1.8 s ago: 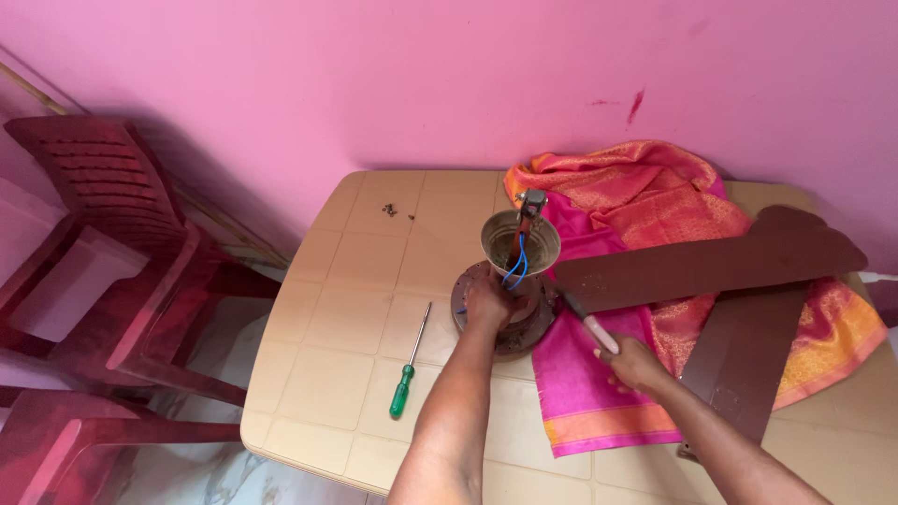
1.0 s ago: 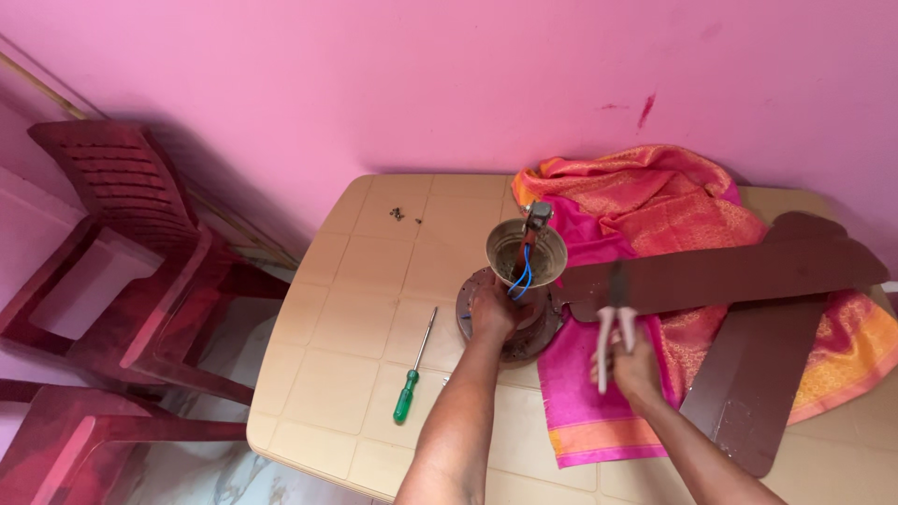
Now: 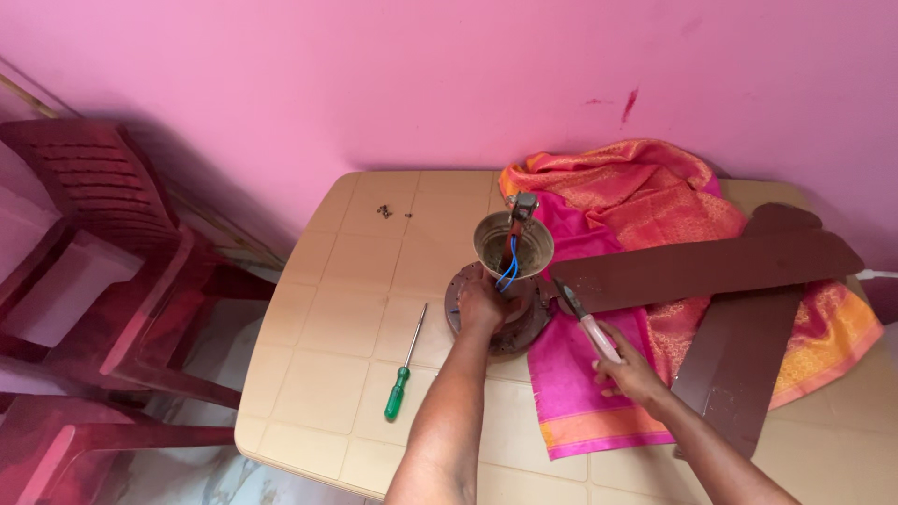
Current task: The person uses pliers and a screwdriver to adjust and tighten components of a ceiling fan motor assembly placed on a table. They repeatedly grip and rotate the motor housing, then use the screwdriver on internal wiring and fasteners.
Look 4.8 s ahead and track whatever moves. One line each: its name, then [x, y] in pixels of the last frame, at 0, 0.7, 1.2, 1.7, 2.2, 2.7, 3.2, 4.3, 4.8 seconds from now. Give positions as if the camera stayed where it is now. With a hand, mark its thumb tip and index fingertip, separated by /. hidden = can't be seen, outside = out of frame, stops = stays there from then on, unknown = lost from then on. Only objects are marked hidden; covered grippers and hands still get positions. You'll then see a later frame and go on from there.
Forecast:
pliers with pale pink handles: [588, 323] [591, 341] [580, 323] [580, 350] [564, 340] [572, 351] [561, 328] [550, 326] [548, 321]
left hand: [522, 305]/[497, 267] [522, 302]/[492, 259] [522, 304]/[495, 261] [518, 307]/[488, 261] [565, 363]/[556, 364] [555, 370]/[566, 375] [547, 365]/[543, 355] [540, 358]/[556, 372] [531, 350]/[552, 369]
right hand: [594, 365]/[602, 324] [611, 373]/[612, 362] [600, 356]/[600, 343] [598, 387]/[607, 348] [570, 373]/[585, 353] [596, 376]/[601, 389] [585, 349]/[588, 344] [578, 344]/[572, 359] [577, 336]/[572, 356]

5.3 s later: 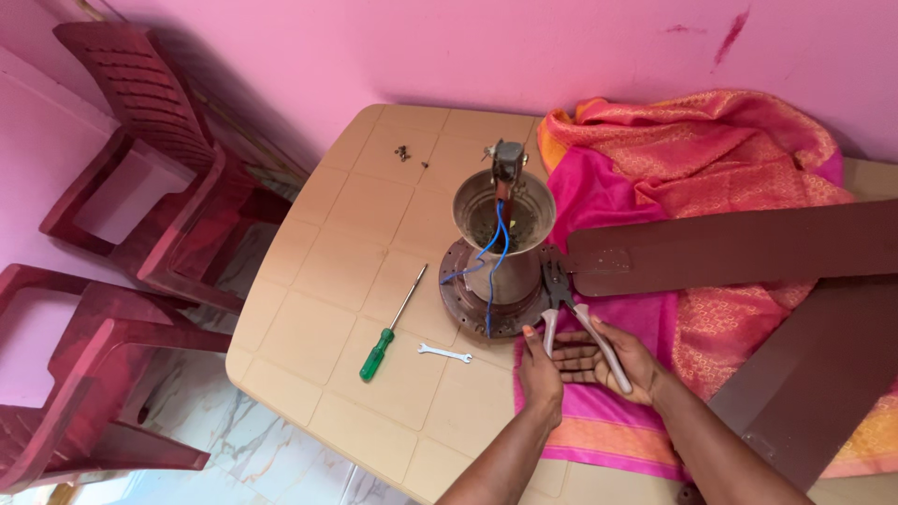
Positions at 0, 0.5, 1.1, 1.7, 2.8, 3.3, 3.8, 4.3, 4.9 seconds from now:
pliers with pale pink handles: [564, 307] [554, 303] [545, 307] [545, 303] [479, 273] [497, 282] [494, 289] [523, 291] [571, 310]
ceiling fan motor with one attached blade: [502, 274] [502, 274] [502, 274] [488, 273] [439, 266] [450, 255] [450, 261] [475, 271] [515, 275]
left hand: [525, 331]/[550, 337] [538, 334]/[525, 336] [520, 337]/[499, 344] [450, 222]/[456, 162] [362, 310]/[339, 279] [391, 292]/[374, 280] [386, 292]/[374, 282] [412, 296]/[404, 281] [497, 252]/[493, 243]
right hand: [595, 316]/[560, 338] [600, 316]/[538, 334] [571, 334]/[520, 327] [573, 319]/[520, 319] [482, 295]/[471, 300] [482, 314]/[490, 328] [488, 305]/[495, 297] [526, 319]/[527, 312] [572, 336]/[574, 331]

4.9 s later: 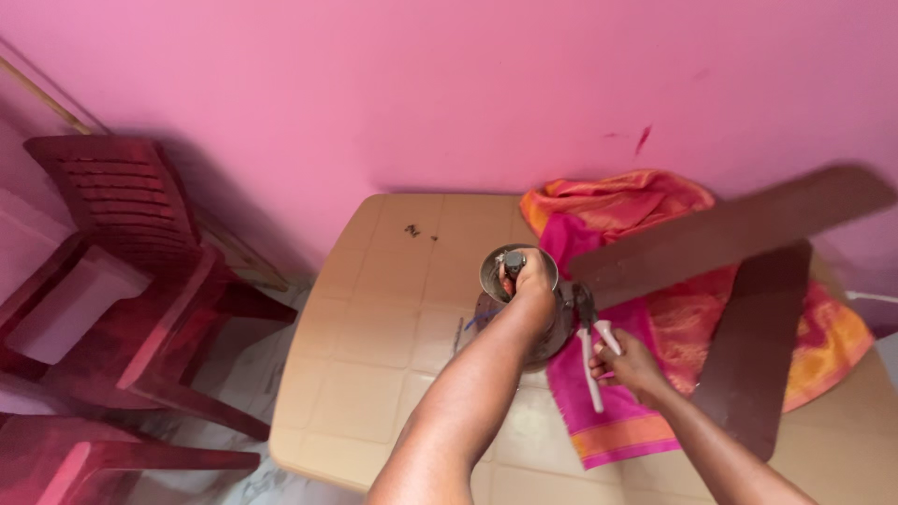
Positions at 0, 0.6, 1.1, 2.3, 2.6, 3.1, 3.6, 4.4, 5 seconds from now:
pliers with pale pink handles: [591, 327] [605, 346] [600, 356] [572, 343] stops
left hand: [531, 285]/[526, 279] [576, 295]/[577, 276] [590, 296]/[578, 300] [561, 355]/[552, 358] [562, 353]/[546, 363] [566, 358]/[554, 378] [557, 355]/[543, 361] [561, 364]/[552, 381] [563, 359]/[560, 382]
right hand: [598, 346]/[596, 344] [615, 361]/[607, 358] [610, 379]/[606, 374] [579, 368]/[577, 375] [578, 365]/[576, 374] [575, 366]/[569, 375] [580, 363]/[568, 379] [585, 366]/[584, 384] [590, 364]/[585, 379]

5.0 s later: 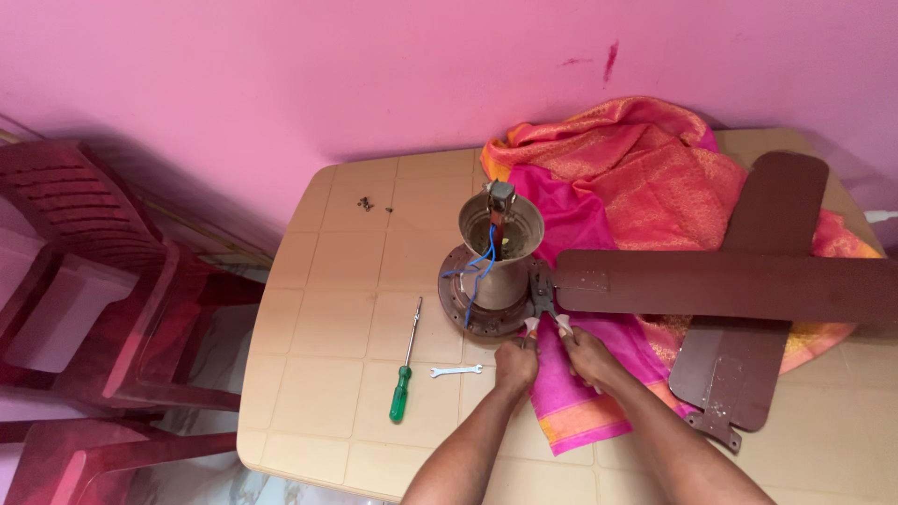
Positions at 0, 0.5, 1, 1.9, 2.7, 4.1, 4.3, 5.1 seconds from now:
left hand: [534, 331]/[534, 353] [532, 323]/[533, 340] [534, 319]/[535, 340] [529, 320]/[524, 340] [533, 319]/[529, 334] [528, 317]/[540, 340] [529, 314]/[543, 342] [521, 362]/[506, 359]
right hand: [564, 331]/[563, 345] [562, 323]/[560, 339] [561, 312]/[544, 336] [560, 325]/[552, 343] [562, 318]/[552, 332] [581, 302]/[528, 328] [573, 303]/[525, 325] [558, 320]/[516, 329]

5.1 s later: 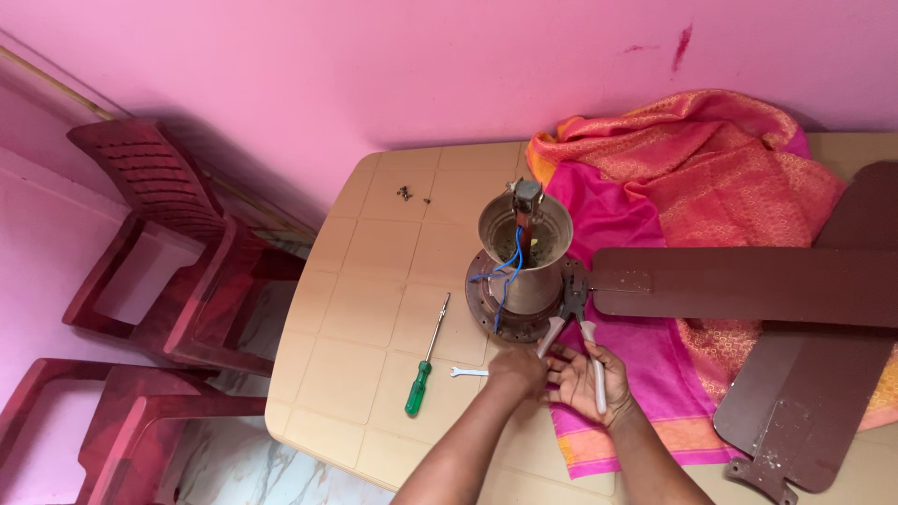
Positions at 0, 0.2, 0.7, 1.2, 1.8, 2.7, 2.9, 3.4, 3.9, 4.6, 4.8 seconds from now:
pliers with pale pink handles: [572, 317] [571, 318] [573, 319] [573, 318] [574, 309] [608, 329] [617, 366] [587, 315] stops
left hand: [549, 379]/[535, 373] [544, 368]/[534, 372] [552, 358]/[541, 363] [561, 182]/[550, 146] [497, 240]/[490, 223] [610, 245]/[613, 229] [617, 331]/[602, 315] [568, 343]/[572, 348] [568, 341]/[582, 357] [559, 338]/[570, 362] [546, 344]/[567, 360]
right hand: [591, 342]/[545, 346] [592, 336]/[539, 349] [594, 341]/[539, 345] [594, 332]/[538, 342] [562, 327]/[552, 339] [622, 347]/[615, 354] [625, 347]/[612, 356] [601, 337]/[601, 346] [607, 335]/[604, 341] [600, 334]/[602, 351] [600, 329]/[598, 345]

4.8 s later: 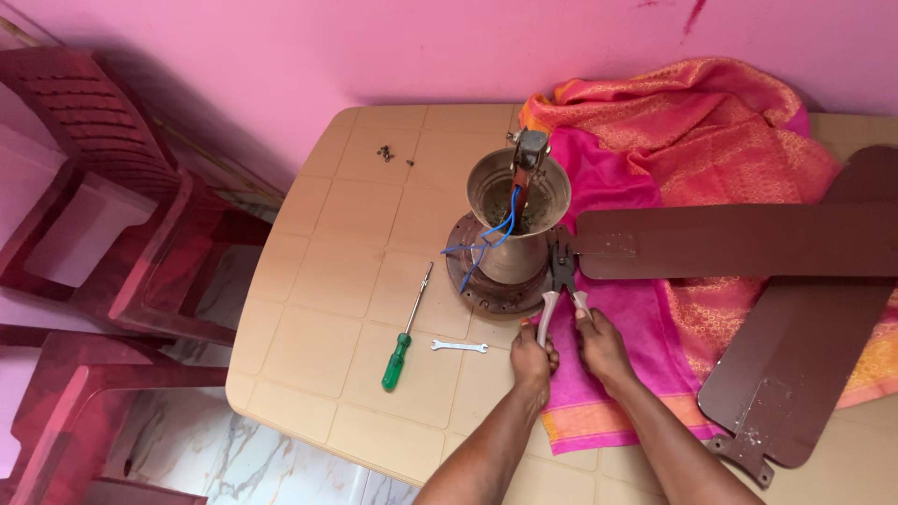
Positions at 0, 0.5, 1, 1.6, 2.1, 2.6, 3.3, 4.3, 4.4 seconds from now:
ceiling fan motor with one attached blade: [512, 254] [512, 254] [512, 254] [502, 274] [506, 274] [506, 278] [510, 275] stops
left hand: [524, 322]/[545, 338] [538, 326]/[544, 319] [557, 342]/[553, 342] [525, 278]/[527, 235] [534, 272]/[521, 236] [531, 276]/[520, 247] stops
right hand: [581, 309]/[577, 325] [536, 327]/[600, 318] [533, 334]/[597, 320] [548, 344]/[607, 313] [546, 330]/[604, 300] [588, 333]/[606, 292] [578, 334]/[594, 308] [559, 336]/[596, 295] [561, 335]/[596, 293]

